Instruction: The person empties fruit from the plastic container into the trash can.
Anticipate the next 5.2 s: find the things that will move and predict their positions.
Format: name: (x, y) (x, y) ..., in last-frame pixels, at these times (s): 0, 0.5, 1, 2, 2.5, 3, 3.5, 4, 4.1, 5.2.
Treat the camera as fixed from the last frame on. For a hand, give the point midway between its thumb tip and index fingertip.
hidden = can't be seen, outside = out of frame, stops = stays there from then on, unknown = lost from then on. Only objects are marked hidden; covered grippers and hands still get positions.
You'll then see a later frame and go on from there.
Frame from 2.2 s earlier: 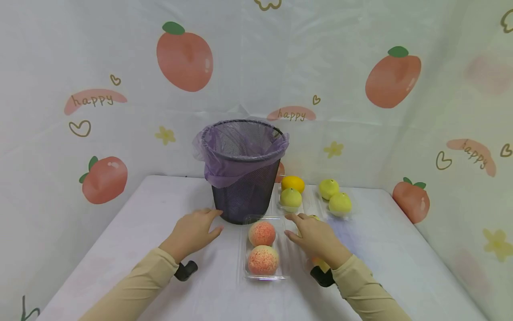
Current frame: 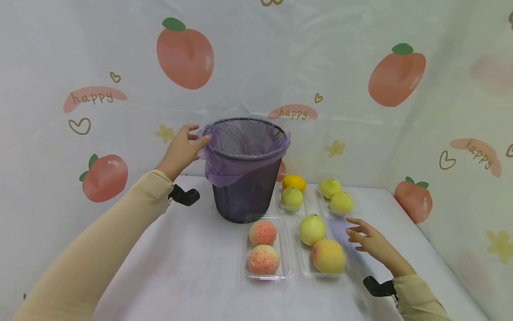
right hand: (345, 228) (341, 234) (339, 237) (337, 241) (336, 241) (334, 240) (335, 237) (336, 235) (337, 234) (344, 232)

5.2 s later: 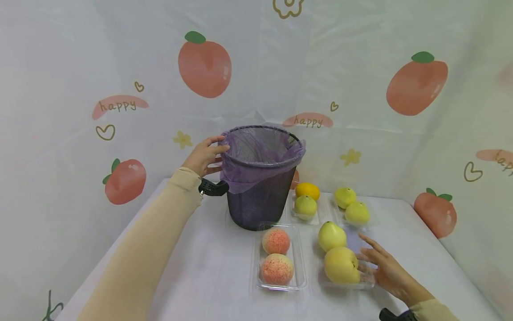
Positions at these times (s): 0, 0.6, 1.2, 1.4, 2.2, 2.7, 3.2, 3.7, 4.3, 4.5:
clear plastic container: (344, 256) (350, 240) (347, 221) (345, 214) (344, 175) (343, 152) (335, 135) (324, 126) (314, 119) (310, 118)
yellow peach: (342, 266) (349, 250) (344, 230) (342, 222) (339, 179) (338, 156) (330, 140) (321, 131) (308, 126) (304, 126)
pale green pear: (332, 237) (339, 222) (336, 202) (335, 194) (334, 152) (336, 131) (331, 115) (326, 107) (314, 100) (311, 99)
right hand: (361, 243) (370, 230) (368, 212) (368, 204) (367, 161) (368, 138) (362, 118) (353, 106) (336, 95) (329, 93)

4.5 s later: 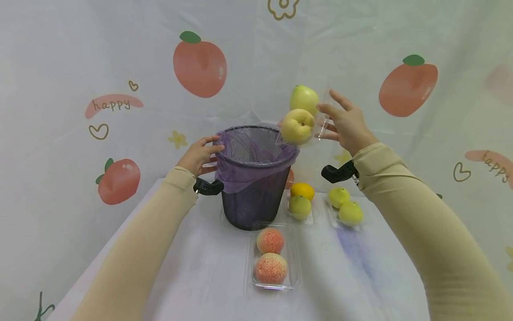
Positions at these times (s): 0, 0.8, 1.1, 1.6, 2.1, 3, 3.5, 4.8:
clear plastic container: (304, 119) (298, 118) (297, 118) (295, 118) (295, 118) (290, 120) (287, 119) (326, 128)
yellow peach: (297, 127) (291, 129) (289, 129) (289, 131) (289, 131) (286, 133) (283, 134) hidden
pale green pear: (305, 100) (297, 100) (294, 99) (293, 100) (292, 101) (288, 102) (286, 101) hidden
right hand: (323, 94) (311, 94) (308, 94) (305, 95) (304, 96) (296, 98) (295, 98) (357, 109)

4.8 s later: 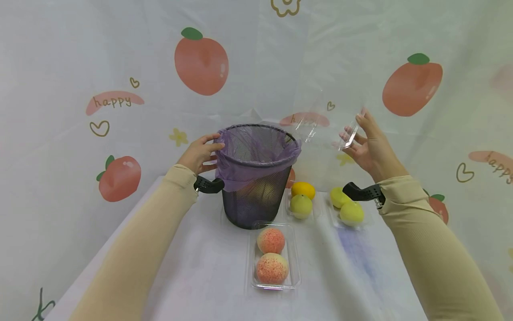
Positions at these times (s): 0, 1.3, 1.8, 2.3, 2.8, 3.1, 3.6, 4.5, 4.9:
clear plastic container: (329, 128) (346, 242) (345, 262) (344, 262) (346, 262) (340, 264) (338, 262) stops
right hand: (360, 109) (359, 229) (361, 244) (360, 246) stops

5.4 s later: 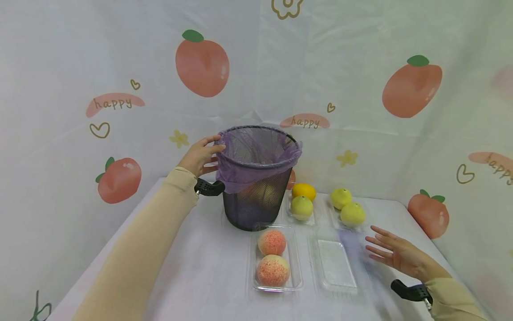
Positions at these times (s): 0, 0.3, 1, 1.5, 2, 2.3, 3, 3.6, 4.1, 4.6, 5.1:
right hand: (375, 233) (371, 222) (326, 225) (307, 235) (296, 243) (293, 248) (291, 252) (292, 249) (291, 247) (289, 244) (288, 244)

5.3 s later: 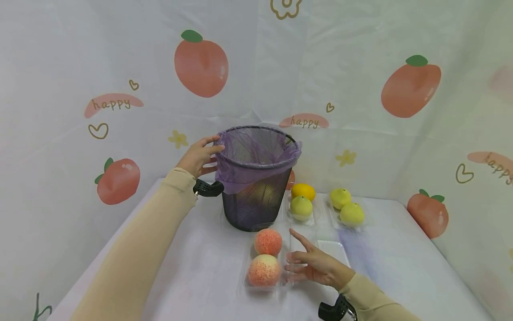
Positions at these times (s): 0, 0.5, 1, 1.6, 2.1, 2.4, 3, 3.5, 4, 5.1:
clear plastic container: (267, 259) (272, 258) (282, 254) (293, 244) (306, 236) (315, 230) (326, 211) (335, 193) (339, 173) (339, 148)
red speckled peach: (268, 243) (272, 241) (276, 235) (287, 225) (298, 218) (306, 211) (318, 192) (330, 174) (336, 157) (340, 133)
cream and red speckled peach: (264, 271) (268, 271) (275, 265) (285, 256) (298, 247) (306, 240) (318, 220) (327, 199) (328, 178) (327, 151)
right hand: (287, 245) (293, 245) (300, 241) (312, 231) (324, 222) (333, 214) (347, 196) (360, 179) (363, 159) (364, 130)

